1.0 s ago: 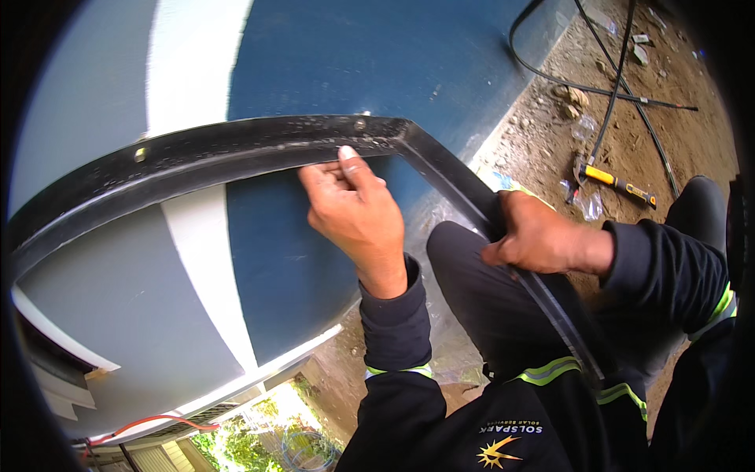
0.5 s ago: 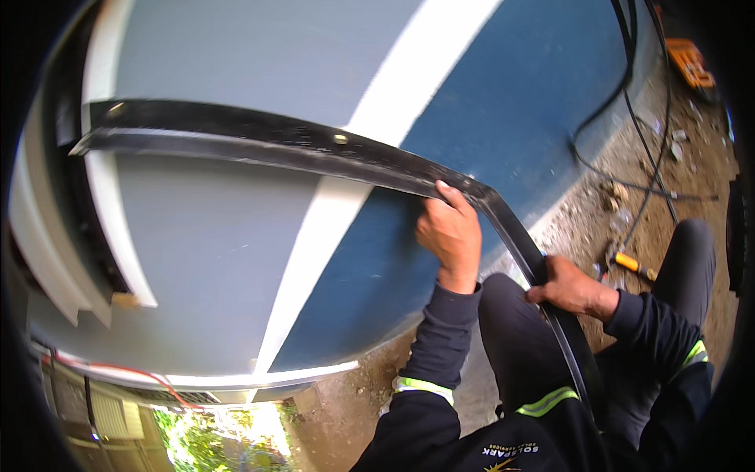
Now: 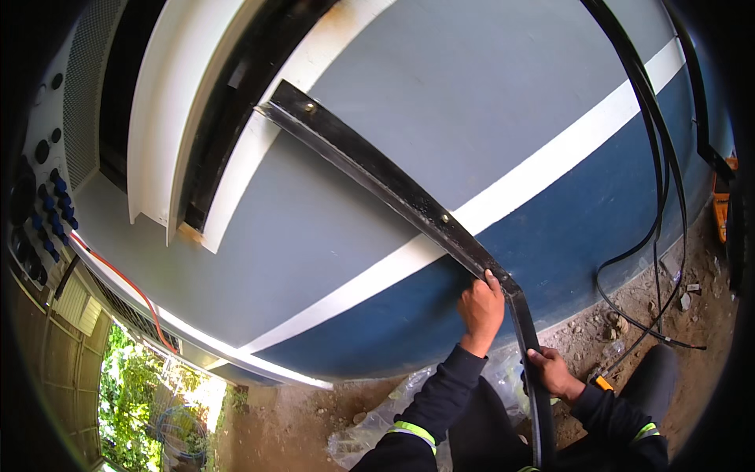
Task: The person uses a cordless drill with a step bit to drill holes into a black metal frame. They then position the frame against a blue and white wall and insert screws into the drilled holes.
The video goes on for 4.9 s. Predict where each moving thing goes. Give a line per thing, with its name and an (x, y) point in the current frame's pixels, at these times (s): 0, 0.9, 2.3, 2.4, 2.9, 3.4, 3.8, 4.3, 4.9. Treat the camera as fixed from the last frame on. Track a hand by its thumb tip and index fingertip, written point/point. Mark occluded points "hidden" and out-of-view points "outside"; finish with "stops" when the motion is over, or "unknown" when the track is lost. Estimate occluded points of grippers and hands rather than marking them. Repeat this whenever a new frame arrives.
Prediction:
black L-shaped metal frame: (458, 242) (485, 278) (491, 285) (496, 284) (508, 286) (510, 288) (510, 288) (508, 288) (487, 293)
left hand: (491, 271)/(487, 289) (502, 288)/(497, 294) (525, 308)/(507, 312) (525, 309)/(507, 311) (536, 308)/(516, 306) (529, 309)/(513, 306) (531, 308)/(514, 307) (521, 310)/(508, 307) (512, 316)/(499, 314)
right hand: (529, 350)/(526, 360) (521, 353)/(524, 366) (521, 353)/(528, 364) (535, 322)/(540, 326) (511, 274)/(511, 267) (511, 273)/(511, 266) (516, 284)/(522, 277) (513, 285)/(523, 285) (508, 290)/(508, 308)

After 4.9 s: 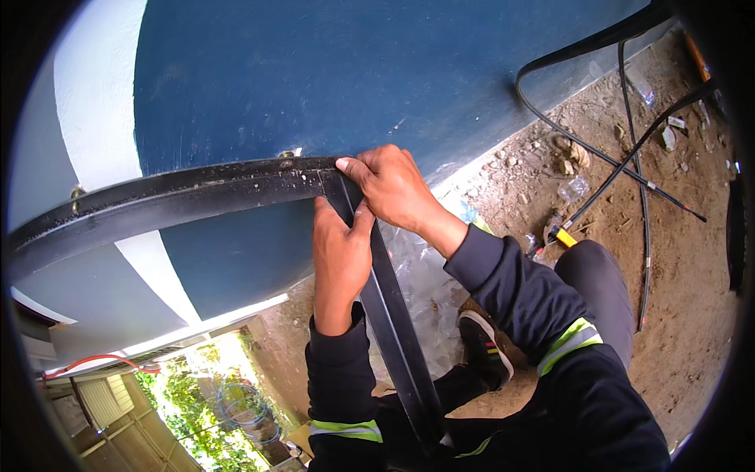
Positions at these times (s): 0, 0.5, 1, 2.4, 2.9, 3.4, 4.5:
black L-shaped metal frame: (309, 179) (308, 175) (309, 165) (315, 166) (317, 166) (317, 163) (270, 280)
left hand: (367, 202)/(350, 198) (371, 202)/(350, 191) (368, 194)/(346, 189) (370, 202)/(350, 182) (383, 194)/(352, 185) (375, 194)/(352, 183) (413, 259)/(386, 240)
right hand: (345, 160)/(362, 185) (350, 158)/(361, 175) (349, 152)/(369, 173) (316, 152)/(308, 134) (316, 146)/(308, 131) (326, 154)/(304, 140) (276, 263)/(275, 234)

